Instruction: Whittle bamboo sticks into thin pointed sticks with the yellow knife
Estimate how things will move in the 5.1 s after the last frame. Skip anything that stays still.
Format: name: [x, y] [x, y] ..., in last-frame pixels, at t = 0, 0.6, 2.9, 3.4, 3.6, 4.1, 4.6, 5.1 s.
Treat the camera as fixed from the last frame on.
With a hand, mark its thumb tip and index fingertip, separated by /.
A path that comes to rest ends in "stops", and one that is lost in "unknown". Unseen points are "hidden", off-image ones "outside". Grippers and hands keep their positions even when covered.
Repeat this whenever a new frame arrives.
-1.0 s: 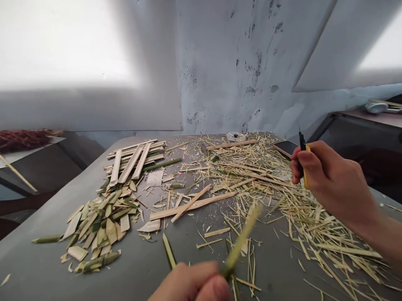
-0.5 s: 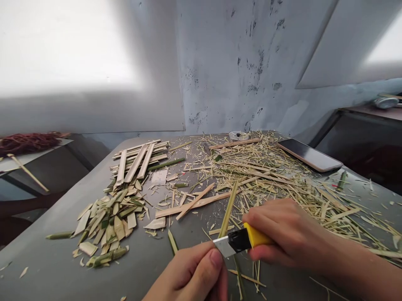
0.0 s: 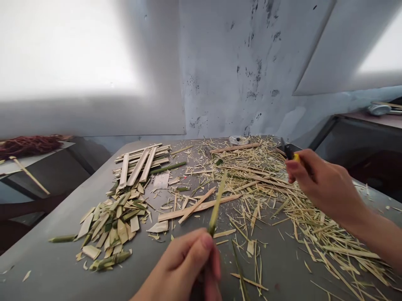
yellow utility knife: [294, 157] [264, 185] hidden hidden hidden [281, 198] [255, 220] [253, 211]
tapered bamboo stick: hidden [189, 188] outside [338, 232] [226, 203] [217, 207] [233, 201] [225, 196]
right hand: [288, 165]/[297, 172] [262, 184]/[250, 176] unknown

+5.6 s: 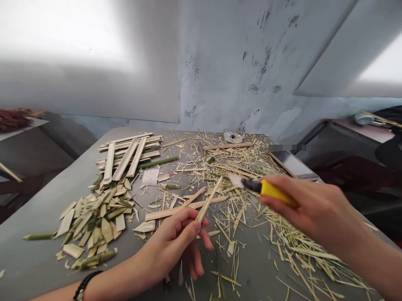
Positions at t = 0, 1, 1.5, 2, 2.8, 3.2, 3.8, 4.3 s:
yellow utility knife: [266, 189] [252, 201] [235, 213] [248, 210] [245, 221] [278, 181] [243, 225] [241, 222]
tapered bamboo stick: [209, 200] [208, 202] [206, 198] [209, 203] [213, 210] [219, 222] [212, 213] [216, 212]
left hand: [206, 217]/[206, 226] [207, 222]/[205, 230] [207, 217]/[204, 225] [209, 223]/[205, 232] [213, 228]/[207, 241] [220, 240]/[208, 257] [217, 234]/[206, 246] [215, 234]/[208, 245]
right hand: [263, 199]/[267, 186] [249, 212]/[253, 202] [230, 222]/[242, 216] [245, 218]/[251, 209] [244, 230]/[248, 218] [272, 188]/[283, 192] [240, 229]/[245, 218] [240, 232]/[243, 219]

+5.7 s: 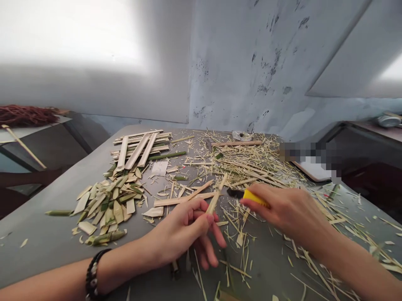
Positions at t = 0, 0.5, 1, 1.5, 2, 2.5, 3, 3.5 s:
yellow utility knife: [247, 196] [277, 186] [292, 161] [246, 218] [310, 140] [248, 210] [265, 177] [309, 168]
tapered bamboo stick: [216, 196] [220, 199] [226, 219] [219, 207] [219, 202] [229, 197] [229, 203] [227, 196]
left hand: [226, 220]/[214, 232] [224, 222]/[214, 229] [226, 239]/[214, 246] [224, 232]/[213, 238] [222, 232]/[212, 235] [215, 210]/[214, 223] [217, 217]/[209, 235] [219, 210]/[214, 227]
right hand: [246, 198]/[258, 197] [274, 192]/[274, 192] [279, 163]/[285, 172] [242, 225]/[256, 224] [297, 137]/[306, 146] [239, 218]/[255, 215] [270, 180]/[280, 188] [300, 170]/[311, 174]

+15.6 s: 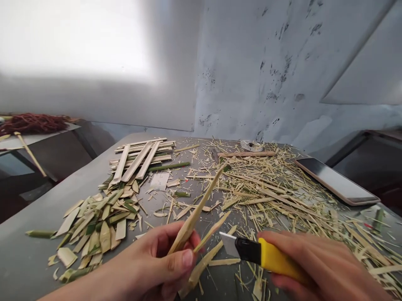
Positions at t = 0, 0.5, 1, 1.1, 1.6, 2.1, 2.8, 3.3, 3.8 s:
yellow utility knife: hidden [263, 272] [386, 183] [334, 204] [285, 214] [287, 231] [362, 180] [274, 245] hidden
long green-edged bamboo stick: [196, 213] [195, 219] [208, 234] [210, 232] [208, 211] [209, 214] [222, 217] [218, 217] [216, 210]
left hand: [201, 259]/[195, 257] [199, 295]/[188, 290] [206, 275]/[204, 279] [208, 271]/[204, 281] [186, 237]/[186, 238] [190, 238]/[191, 230] [186, 243]/[189, 234] [180, 238]/[187, 222] [182, 232]/[185, 220]

